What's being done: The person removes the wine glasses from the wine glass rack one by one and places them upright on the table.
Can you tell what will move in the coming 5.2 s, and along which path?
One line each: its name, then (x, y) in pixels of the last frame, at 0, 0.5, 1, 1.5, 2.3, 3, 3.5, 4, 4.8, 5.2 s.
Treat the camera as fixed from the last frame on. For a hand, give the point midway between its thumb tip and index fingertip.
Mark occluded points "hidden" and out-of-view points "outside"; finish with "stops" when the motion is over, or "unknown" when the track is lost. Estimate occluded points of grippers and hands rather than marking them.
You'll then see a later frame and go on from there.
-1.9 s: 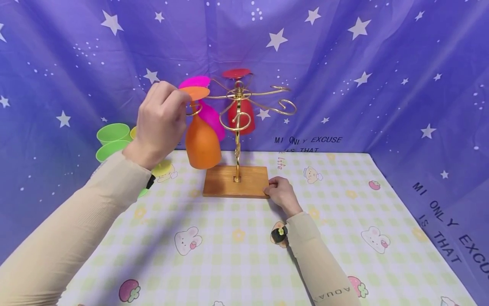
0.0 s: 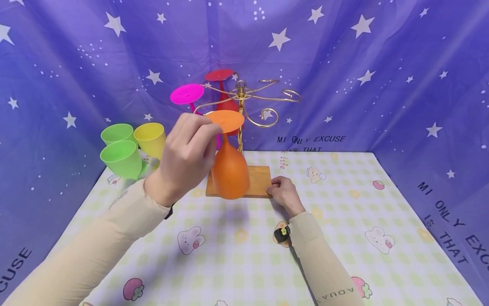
orange plastic wine glass: (228, 162) (229, 171) (227, 185) (230, 190) (236, 182) (251, 177) (265, 172) (289, 160) (308, 144) (314, 142)
left hand: (218, 129) (204, 145) (196, 158) (195, 166) (204, 174) (224, 186) (218, 180) (214, 183) (213, 188) (213, 189)
right hand: (276, 186) (276, 185) (276, 186) (276, 183) (268, 182) (272, 178) (283, 173) (301, 162) (319, 142) (325, 139)

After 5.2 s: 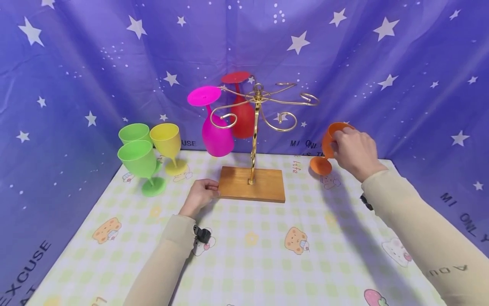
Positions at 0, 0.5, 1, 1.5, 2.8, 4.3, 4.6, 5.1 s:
orange plastic wine glass: (330, 147) (339, 146) (345, 148) (343, 151) (350, 150) stops
left hand: (225, 191) (224, 190) (225, 191) (225, 191) (226, 191) (225, 191) (226, 188) (209, 164)
right hand: (342, 144) (352, 140) (357, 140) (355, 144) (316, 171) (290, 191) stops

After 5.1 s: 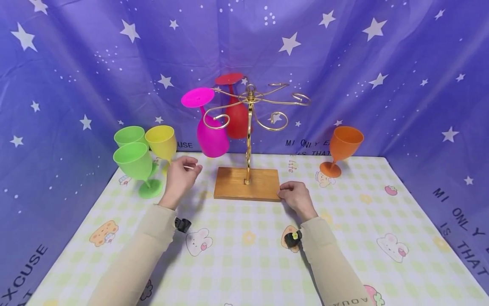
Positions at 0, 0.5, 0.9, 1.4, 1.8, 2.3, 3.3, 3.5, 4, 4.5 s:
left hand: (205, 165) (181, 133) (173, 109) (187, 105) (191, 105) (195, 102) (198, 87) (199, 85) (206, 86) (206, 92)

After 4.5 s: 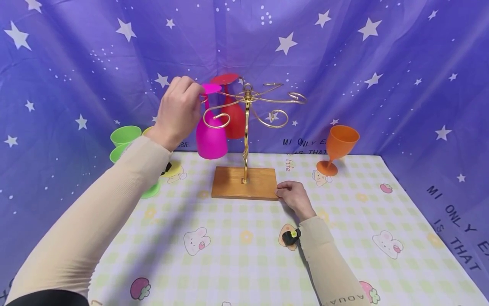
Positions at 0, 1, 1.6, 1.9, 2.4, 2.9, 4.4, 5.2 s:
magenta plastic wine glass: (211, 129) (220, 142) (216, 149) (210, 153) (207, 162) (223, 180) (236, 182) (250, 175)
left hand: (203, 91) (213, 103) (205, 108) (195, 111) (185, 127) (195, 151) (204, 172) (219, 179)
right hand: (283, 190) (283, 190) (282, 190) (283, 190) (283, 190) (283, 189) (265, 184) (276, 175)

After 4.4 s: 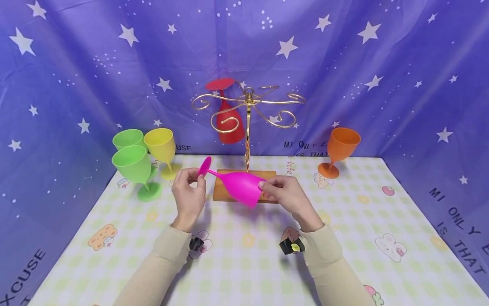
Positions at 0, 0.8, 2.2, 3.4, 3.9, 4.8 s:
magenta plastic wine glass: (238, 184) (252, 178) (292, 172) (314, 153) (314, 155) (306, 153)
left hand: (205, 174) (221, 181) (223, 192) stops
right hand: (266, 187) (277, 178) (313, 169) (328, 151) (328, 153) (314, 146)

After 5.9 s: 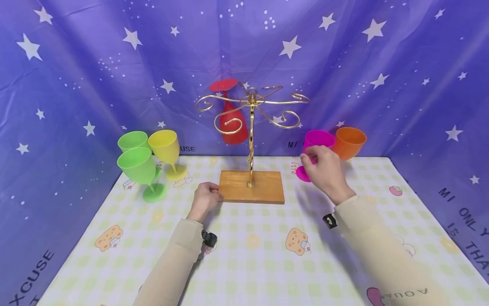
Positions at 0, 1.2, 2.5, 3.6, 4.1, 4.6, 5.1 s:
left hand: (226, 193) (226, 193) (226, 193) (221, 175) (210, 119) (208, 88) (215, 84)
right hand: (312, 154) (294, 180) (290, 194) stops

